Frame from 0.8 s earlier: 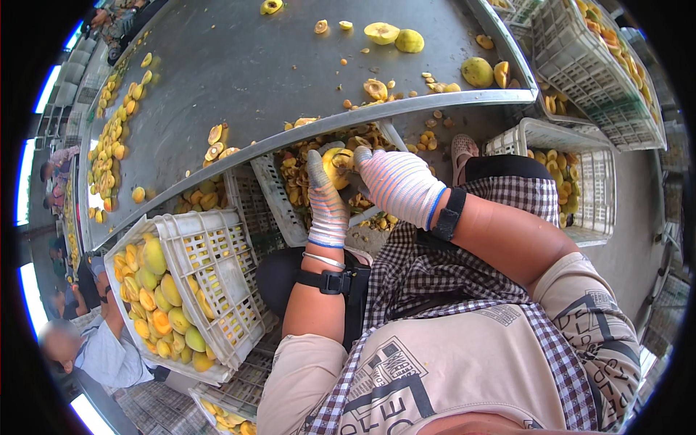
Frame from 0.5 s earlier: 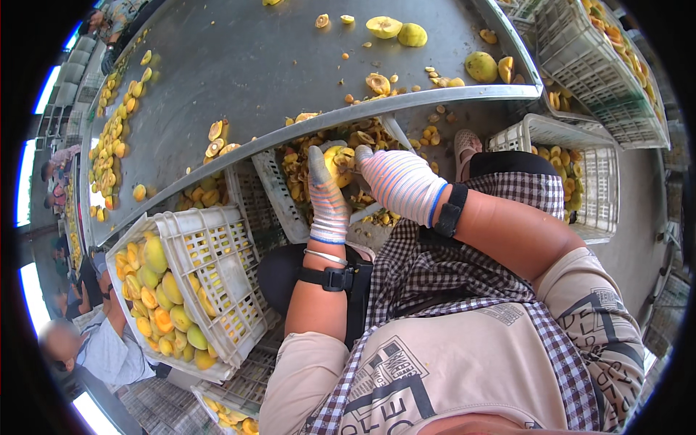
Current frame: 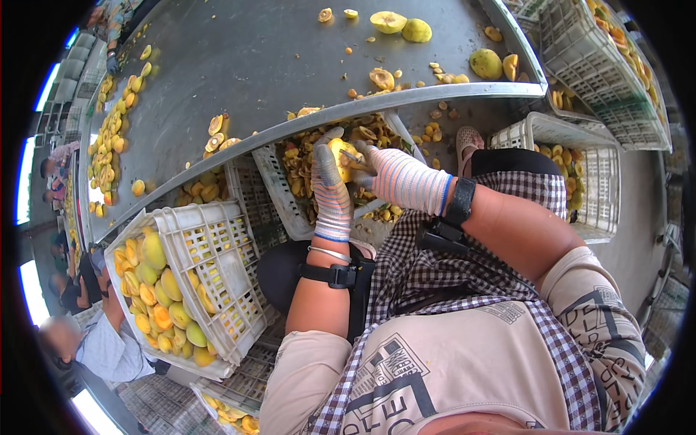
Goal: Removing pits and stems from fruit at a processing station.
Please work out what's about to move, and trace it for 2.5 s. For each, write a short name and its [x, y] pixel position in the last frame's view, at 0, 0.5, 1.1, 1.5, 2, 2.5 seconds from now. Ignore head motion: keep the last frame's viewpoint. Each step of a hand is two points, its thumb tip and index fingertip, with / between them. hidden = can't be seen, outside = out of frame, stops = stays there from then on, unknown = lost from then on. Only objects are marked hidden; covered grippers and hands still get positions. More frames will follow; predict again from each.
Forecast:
yellow peach half: [341, 159] [341, 163] [344, 158] [343, 160] [326, 169] [466, 92]
small metal pitting knife: [356, 163] [351, 171] [352, 167] [351, 168] [360, 143] hidden
left hand: [316, 147]/[337, 133] [318, 143]/[342, 140] [319, 141]/[343, 136] [319, 142]/[343, 136] [295, 147]/[317, 145] [468, 80]/[444, 63]
right hand: [358, 181]/[367, 161] [358, 188]/[369, 173] [349, 193]/[364, 193] [357, 188]/[368, 178] [392, 168]/[386, 154] [382, 162]/[383, 159]

